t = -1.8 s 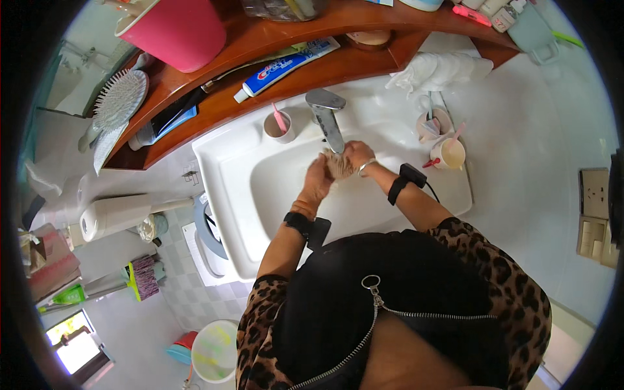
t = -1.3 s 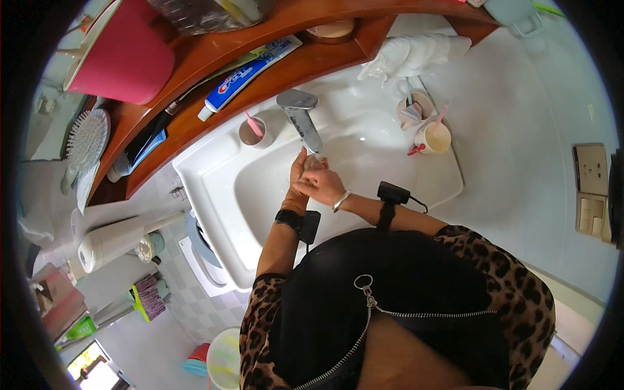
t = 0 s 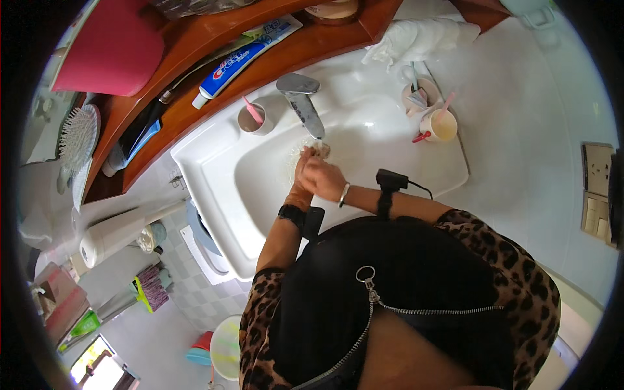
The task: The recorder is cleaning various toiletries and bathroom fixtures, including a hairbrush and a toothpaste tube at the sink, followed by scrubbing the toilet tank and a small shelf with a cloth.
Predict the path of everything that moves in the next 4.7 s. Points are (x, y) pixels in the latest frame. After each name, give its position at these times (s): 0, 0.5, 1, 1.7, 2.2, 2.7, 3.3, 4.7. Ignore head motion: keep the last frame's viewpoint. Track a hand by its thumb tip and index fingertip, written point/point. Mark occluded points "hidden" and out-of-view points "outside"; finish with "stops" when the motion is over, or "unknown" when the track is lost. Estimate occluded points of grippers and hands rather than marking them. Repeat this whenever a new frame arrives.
beige cleaning cloth: (314, 150) (315, 154) (316, 154) (313, 146) (318, 147) (328, 157) (304, 156) (307, 180)
left hand: (309, 143)/(323, 143) (317, 146)/(329, 145) (306, 134)/(324, 136) (311, 136)/(326, 136) (289, 135)/(304, 131) (322, 139)/(332, 139) (308, 158)/(293, 140) (277, 151)/(298, 165)
right hand: (305, 170)/(312, 169) (318, 143)/(323, 146) (312, 138)/(311, 141) (312, 143)/(318, 145) (337, 143)/(332, 143) (326, 147)/(331, 140) (322, 104)/(317, 89) (306, 192)/(297, 190)

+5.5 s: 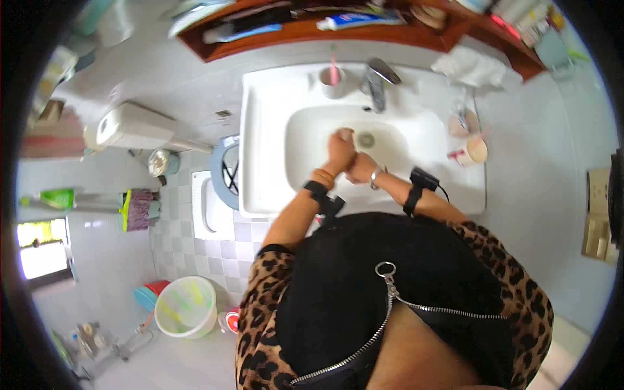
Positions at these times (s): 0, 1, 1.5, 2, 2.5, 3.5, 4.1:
beige cleaning cloth: (351, 156) (340, 141) (351, 161) (338, 136) (365, 135) (370, 148) (333, 191)
left hand: (350, 134)/(352, 130) (334, 110)/(344, 108) (344, 133)/(345, 135) (325, 113)/(362, 125) (354, 102)/(365, 98) (363, 133)/(355, 135) (308, 197)/(301, 190)
right hand: (346, 173)/(350, 171) (346, 138)/(334, 151) (341, 171)/(345, 168) (355, 127)/(331, 134) (367, 136)/(363, 146) (364, 162)/(368, 165) (338, 172)/(336, 180)

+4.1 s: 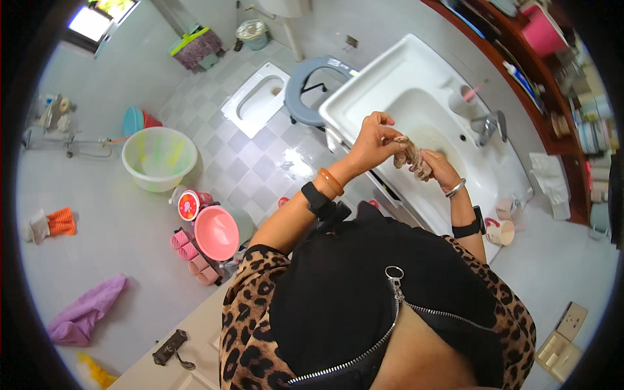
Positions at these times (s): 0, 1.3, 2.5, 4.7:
beige cleaning cloth: (412, 158) (184, 75) outside outside
left hand: (400, 142)/(399, 133) (173, 92)/(175, 91) (203, 23)/(206, 21) outside
right hand: (422, 150)/(412, 155) (182, 71)/(183, 72) outside outside

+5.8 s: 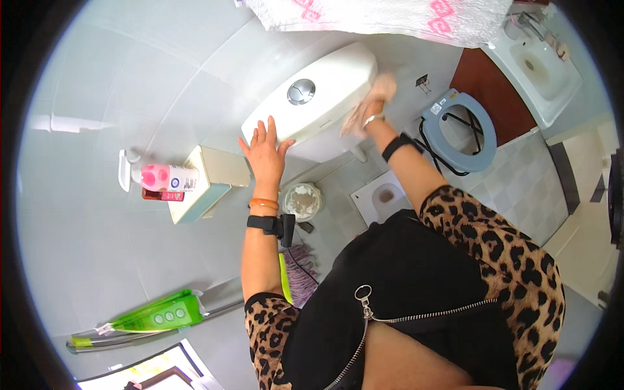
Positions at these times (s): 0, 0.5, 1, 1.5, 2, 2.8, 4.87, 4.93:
beige cleaning cloth: (371, 102) (377, 76) (312, 125) (293, 124) (357, 78) (382, 91) (291, 188) (296, 197)
left hand: (291, 141)/(271, 117) (297, 139)/(277, 115) (277, 150)/(266, 127) (277, 195)/(273, 186) (289, 186)/(288, 177) (292, 146)/(277, 122) (289, 184)/(293, 170) (301, 184)/(291, 173)
right hand: (373, 84)/(366, 85) (370, 59)/(361, 55) (290, 145)/(290, 129) (283, 154)/(269, 151) (349, 72)/(340, 55) (390, 65)/(380, 59) (295, 196)/(293, 185) (287, 198)/(279, 188)

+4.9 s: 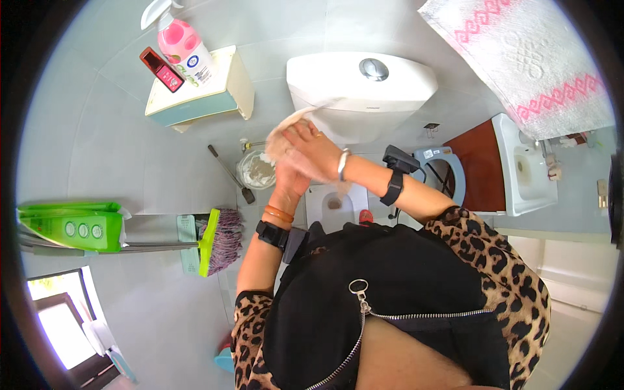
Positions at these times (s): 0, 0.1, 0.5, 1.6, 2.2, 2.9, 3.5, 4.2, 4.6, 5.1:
beige cleaning cloth: (295, 144) (300, 155) (310, 93) (328, 155) (329, 138) (293, 93) (224, 149) (185, 180) (202, 101) (215, 85)
pink and white spray bottle: (183, 47) (183, 47) (183, 47) (183, 47) (183, 47) (183, 47) (183, 47) (185, 40) (263, 10) (325, 42)
left hand: (298, 140)/(305, 129) (312, 146)/(304, 130) (347, 93)/(337, 81) (337, 151)/(328, 143) (379, 143)/(371, 130) (283, 93)/(283, 87) (201, 151)/(223, 126) (175, 187)/(185, 161) (216, 101)/(212, 99) (239, 73)/(227, 76)
right hand: (296, 154)/(297, 143) (294, 151)/(291, 137) (379, 64)/(376, 52) (374, 66)/(372, 59) (374, 63)/(374, 58) (372, 61)/(369, 56) (372, 55)/(375, 47) (182, 55)/(211, 27) (251, 30)/(286, 3) (310, 67)/(336, 36)

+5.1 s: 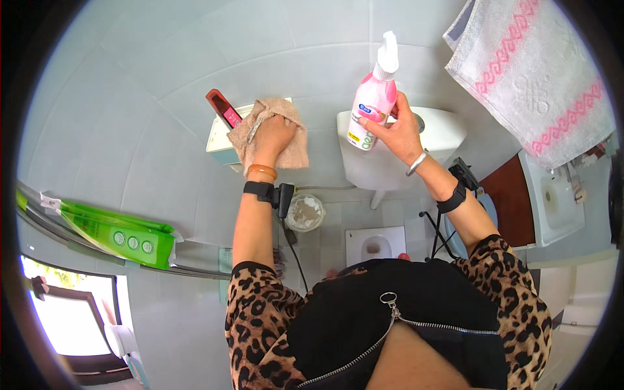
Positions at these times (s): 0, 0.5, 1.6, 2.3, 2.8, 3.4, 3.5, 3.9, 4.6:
beige cleaning cloth: (270, 132) (267, 137) (255, 137) (371, 135) (368, 134) (371, 134) (367, 132) (366, 130) (267, 125)
pink and white spray bottle: (374, 101) (365, 104) (419, 95) (412, 82) (407, 82) (416, 80) (415, 80) (415, 76) (421, 76)
small dark red bottle: (224, 110) (224, 110) (236, 102) (385, 88) (375, 92) (388, 91) (391, 91) stops
left hand: (293, 123)/(281, 124) (284, 131)/(276, 134) (260, 129)/(248, 124) (378, 118)/(370, 110) (377, 121)/(365, 116) (382, 122)/(373, 113) (384, 122)/(375, 112) (385, 124)/(375, 114) (283, 117)/(273, 105)
right hand: (361, 122)/(380, 93) (357, 124)/(374, 95) (406, 109)/(428, 89) (400, 93)/(422, 74) (394, 96)/(420, 76) (385, 107)/(434, 85) (382, 106)/(434, 86) (385, 97)/(433, 83) (390, 95)/(436, 85)

